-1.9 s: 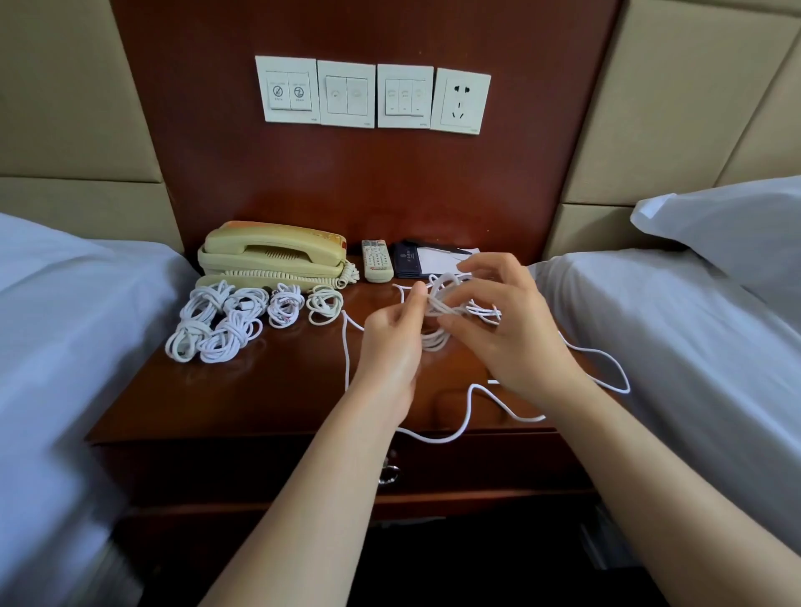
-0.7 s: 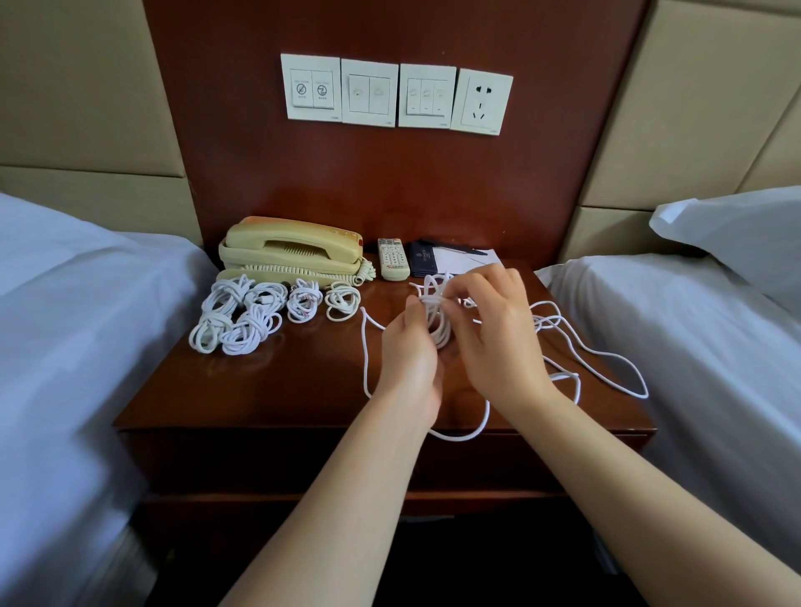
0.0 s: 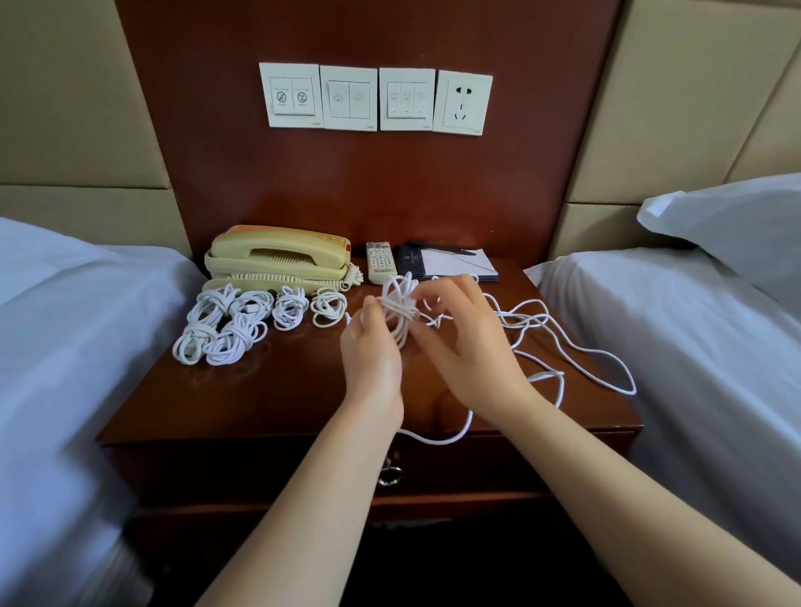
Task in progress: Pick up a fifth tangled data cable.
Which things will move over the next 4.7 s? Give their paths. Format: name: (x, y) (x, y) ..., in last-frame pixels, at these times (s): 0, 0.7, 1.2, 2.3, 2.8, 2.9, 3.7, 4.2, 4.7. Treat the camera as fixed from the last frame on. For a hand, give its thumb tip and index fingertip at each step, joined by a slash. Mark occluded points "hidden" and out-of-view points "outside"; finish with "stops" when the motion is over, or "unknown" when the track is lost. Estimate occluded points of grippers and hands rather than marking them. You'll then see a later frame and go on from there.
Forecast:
coiled white cable bundle: (398, 308) (312, 313) (275, 338) (260, 345) stops
long white data cable: (461, 433) (461, 433) (461, 433) (461, 433) (479, 347) (469, 336) (458, 310) (468, 297) (487, 299)
loose white data cable: (532, 322) (532, 322) (532, 322) (532, 322) (532, 322) (532, 322) (506, 310) (489, 308) (434, 299)
left hand: (371, 294)/(403, 294) (295, 303)/(313, 307) (271, 353)/(266, 323) (413, 427)/(420, 370) (448, 367)/(438, 379) (436, 350)/(429, 366) (429, 327)/(429, 331) (443, 293)/(449, 291) (414, 265)/(426, 275)
right hand: (413, 318)/(410, 298) (324, 308)/(324, 302) (296, 328)/(292, 326) (443, 336)/(441, 337) (493, 392)/(491, 339) (493, 379)/(497, 321) (479, 358)/(480, 332) (485, 311)/(479, 310) (549, 278)/(537, 290)

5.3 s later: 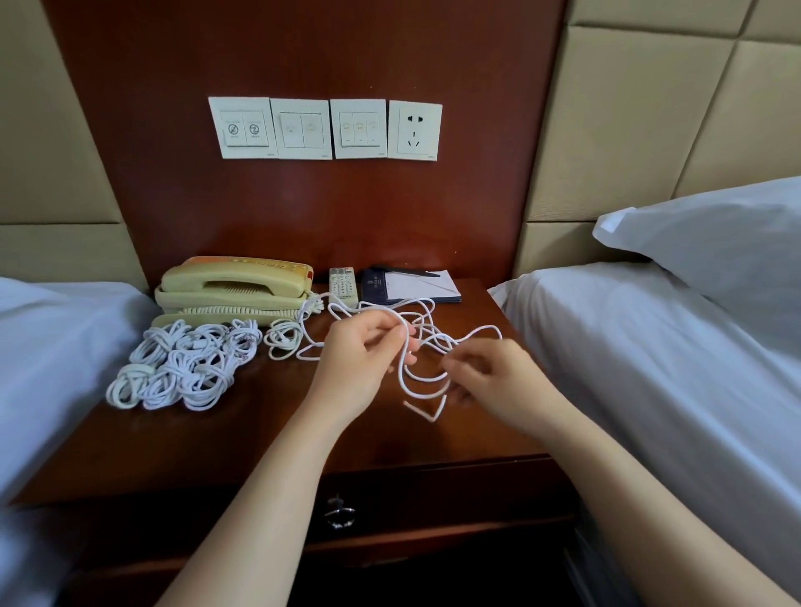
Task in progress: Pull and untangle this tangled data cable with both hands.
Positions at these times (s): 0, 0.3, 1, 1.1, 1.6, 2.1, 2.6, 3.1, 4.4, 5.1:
long white data cable: (413, 369) (386, 394) (412, 379) (419, 369) (375, 347) (359, 352) (348, 360) (341, 365) (298, 385) (319, 384)
left hand: (399, 325)/(413, 332) (380, 329)/(398, 343) (401, 368)/(387, 430) (408, 366)/(393, 430) (340, 337)/(328, 385) (342, 371)/(325, 423) (309, 316)/(302, 348) (303, 333)/(315, 363) (230, 313)/(237, 337) (301, 337)/(314, 405)
right hand: (445, 363)/(442, 371) (407, 403)/(420, 427) (453, 330)/(422, 331) (455, 323)/(424, 327) (410, 331)/(431, 352) (391, 341)/(434, 353) (340, 402)/(371, 416) (302, 406)/(313, 428) (287, 407)/(313, 422) (308, 340)/(335, 351)

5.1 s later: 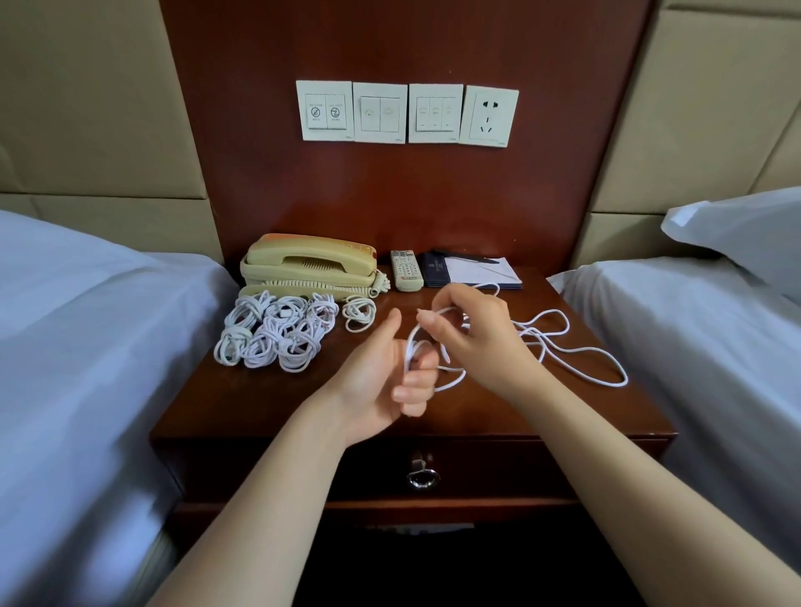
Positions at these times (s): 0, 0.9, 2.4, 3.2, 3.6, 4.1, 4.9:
long white data cable: (425, 350) (417, 316) (460, 341) (390, 327) (328, 363) (380, 345) (403, 289)
left hand: (402, 308)/(421, 369) (349, 292)/(367, 303) (440, 302)/(459, 344) (381, 285)/(381, 321) (300, 287)/(310, 307) (361, 308)/(375, 358) (329, 279)/(328, 310)
right hand: (413, 311)/(433, 323) (452, 308)/(445, 299) (465, 339)/(469, 355) (393, 331)/(403, 359) (333, 382)/(351, 393) (365, 330)/(396, 339) (475, 295)/(486, 312)

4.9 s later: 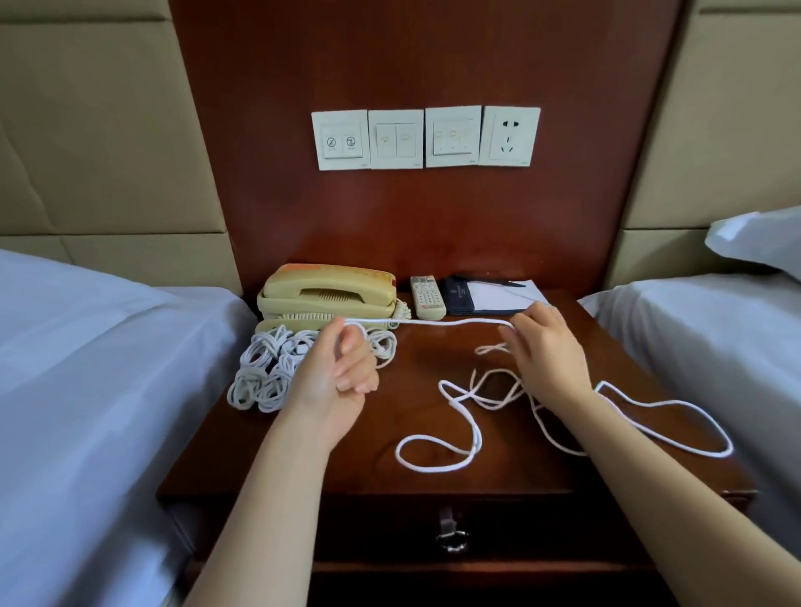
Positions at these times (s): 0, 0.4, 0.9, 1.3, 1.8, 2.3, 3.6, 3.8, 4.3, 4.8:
long white data cable: (425, 323) (472, 273) (522, 299) (542, 375) (519, 331) (520, 313) (499, 363) (504, 381) (497, 373) (459, 419)
left hand: (347, 316)/(346, 353) (379, 302)/(386, 333) (433, 303)/(446, 348) (468, 372)/(468, 413) (477, 319)/(485, 357) (470, 295)/(496, 333) (486, 371)/(473, 412) (515, 377)/(496, 415) (464, 325)/(462, 371) (421, 330)/(445, 357)
right hand: (504, 326)/(518, 344) (537, 237)/(524, 273) (594, 280)/(587, 286) (609, 385)/(605, 401) (540, 347)/(526, 349) (579, 332)/(575, 285) (557, 345)/(551, 326) (522, 355)/(535, 313) (524, 379)/(522, 402) (466, 424)/(487, 443)

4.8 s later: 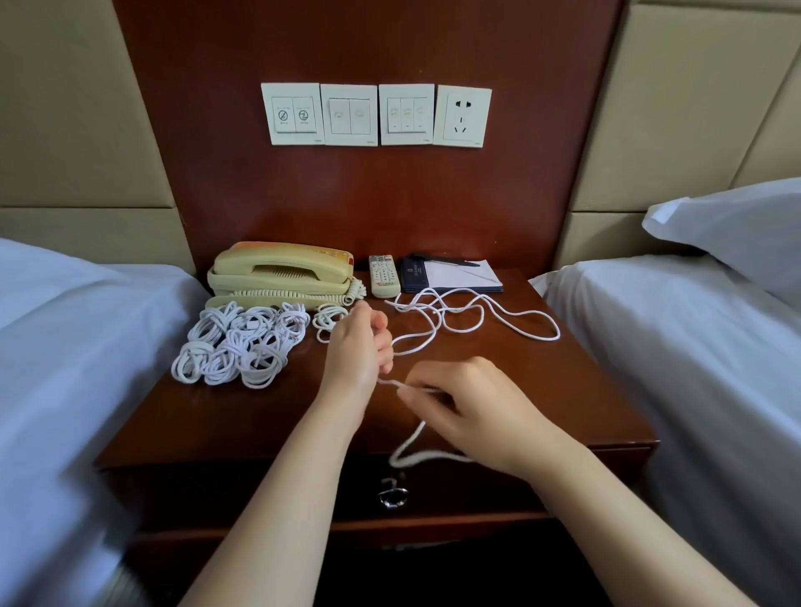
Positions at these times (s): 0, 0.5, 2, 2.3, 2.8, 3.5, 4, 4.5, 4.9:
long white data cable: (394, 384) (444, 367) (434, 379) (459, 381) (406, 362) (412, 392) (462, 389) (433, 398) (417, 398)
left hand: (364, 303)/(385, 328) (446, 316)/(454, 385) (439, 327)/(451, 376) (464, 327)/(477, 395) (396, 302)/(404, 337) (398, 322)/(408, 357) (475, 341)/(460, 403) (444, 332)/(432, 394) (425, 321)/(453, 371)
right hand: (397, 387)/(418, 405) (439, 324)/(473, 356) (447, 338)/(459, 371) (469, 318)/(501, 359) (422, 371)/(430, 415) (431, 398)/(460, 427) (456, 361)/(476, 374) (432, 349)/(438, 394) (417, 334)/(427, 384)

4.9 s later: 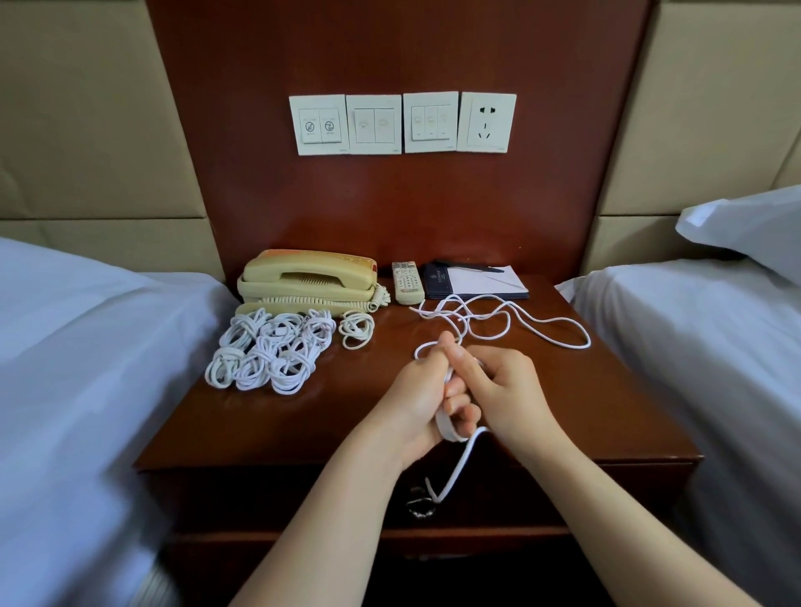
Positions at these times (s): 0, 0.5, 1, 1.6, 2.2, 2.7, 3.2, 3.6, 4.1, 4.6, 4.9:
long white data cable: (446, 407) (437, 398) (434, 379) (450, 357) (446, 379) (392, 347) (443, 385) (471, 389) (409, 340) (426, 370) (478, 384)
left hand: (452, 328)/(483, 379) (437, 345)/(458, 369) (436, 322)/(444, 362) (412, 329)/(452, 340) (428, 322)/(419, 379) (355, 307)/(368, 353) (437, 325)/(417, 378) (472, 319)/(454, 385) (385, 307)/(410, 346) (413, 320)/(393, 371) (472, 332)/(452, 379)
right hand: (446, 342)/(455, 393) (439, 334)/(452, 384) (433, 316)/(444, 368) (470, 313)/(472, 372) (478, 324)/(483, 363) (387, 391)/(400, 403) (429, 352)/(455, 375) (465, 331)/(474, 378) (412, 374)/(423, 407) (426, 369)/(440, 385) (476, 335)/(501, 369)

